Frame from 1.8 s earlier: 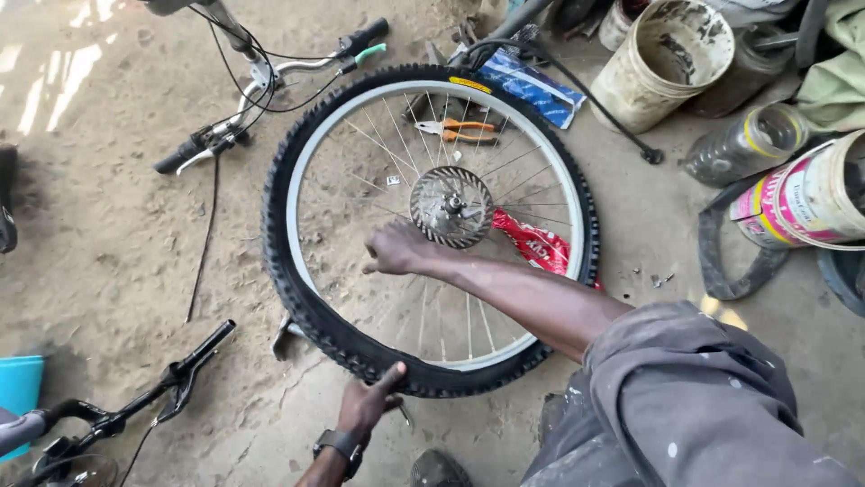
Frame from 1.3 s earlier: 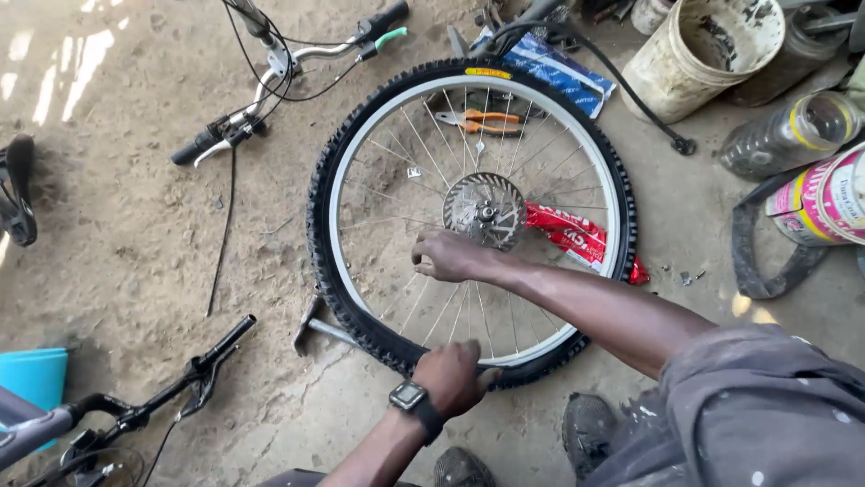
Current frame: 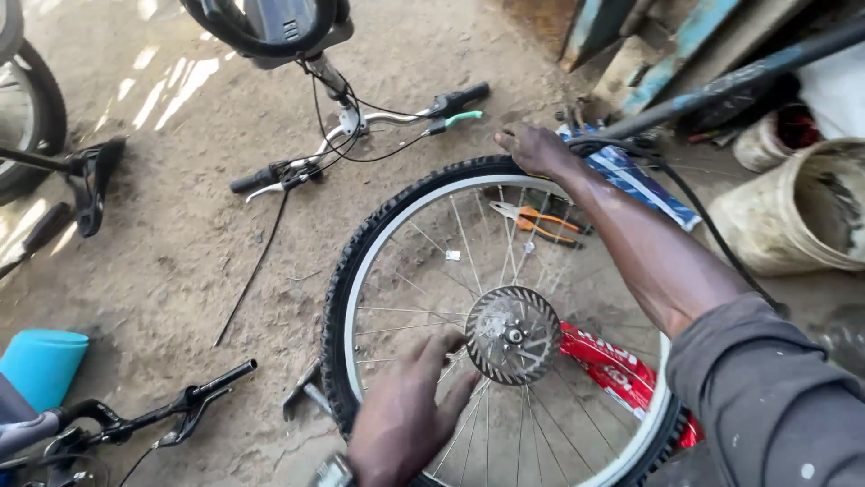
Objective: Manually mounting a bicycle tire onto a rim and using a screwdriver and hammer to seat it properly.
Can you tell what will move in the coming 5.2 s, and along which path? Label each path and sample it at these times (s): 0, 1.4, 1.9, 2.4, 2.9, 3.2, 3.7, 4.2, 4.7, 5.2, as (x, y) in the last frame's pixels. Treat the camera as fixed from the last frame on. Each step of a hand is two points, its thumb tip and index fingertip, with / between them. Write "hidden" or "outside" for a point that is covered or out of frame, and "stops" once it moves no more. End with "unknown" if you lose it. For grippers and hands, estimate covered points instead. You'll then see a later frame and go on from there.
bicycle wheel with black knobby tire: (511, 338) (515, 339) (519, 340) (527, 338) (519, 338) (516, 338) (503, 352) (502, 367) (504, 383) (518, 364)
long flathead screwdriver: hidden (457, 137) (404, 262) (435, 350) (421, 354) (406, 369) (301, 480) (186, 455) (333, 320) (386, 368)
left hand: (481, 385)/(465, 345) (372, 427)/(347, 423) (387, 441)/(339, 435) (377, 415)/(339, 401) (377, 425)/(335, 407) (373, 425)/(329, 407) (375, 448)/(342, 429) (390, 458)/(344, 438) (360, 451)/(349, 436) (372, 432)/(370, 425)
right hand: (494, 139)/(508, 142) (437, 116)/(437, 119) (466, 271)/(430, 246) (475, 340)/(458, 329) (452, 346)/(436, 336) (437, 363)/(420, 350) (315, 471)/(287, 482) (113, 485)/(104, 454) (262, 271)/(270, 271) (365, 320)/(365, 307)

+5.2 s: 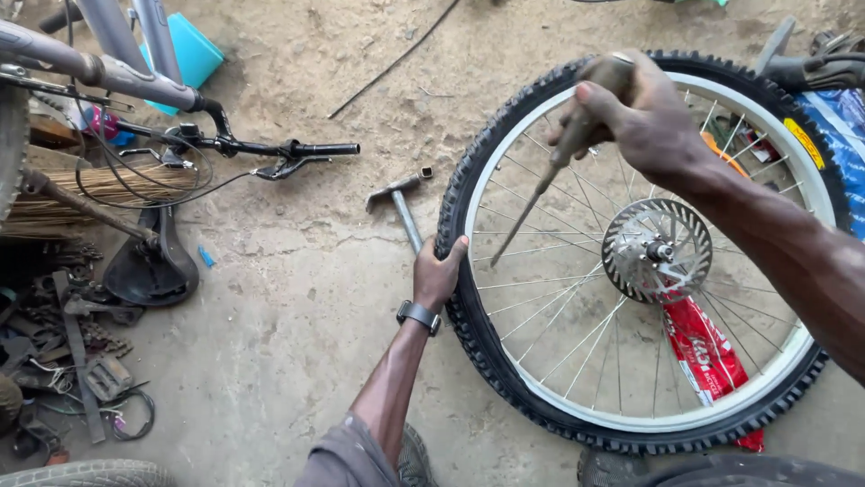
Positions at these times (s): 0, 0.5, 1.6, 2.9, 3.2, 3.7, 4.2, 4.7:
long flathead screwdriver: (558, 160) (597, 232) (546, 289) (638, 328) (643, 313) (611, 317) (613, 312) (605, 320)
left hand: (465, 242)/(458, 240) (488, 262)/(454, 244) (480, 229)/(467, 246) (469, 235)/(446, 244) (485, 251)/(463, 246) (487, 271)/(454, 251) (478, 282)/(438, 244) (482, 277)/(444, 242)
right hand: (579, 91)/(580, 82) (656, 194)/(654, 180) (530, 309)/(534, 287) (646, 365)/(651, 357) (706, 304)/(708, 307) (674, 299)/(671, 301) (677, 298)/(673, 300) (652, 322)/(658, 311)

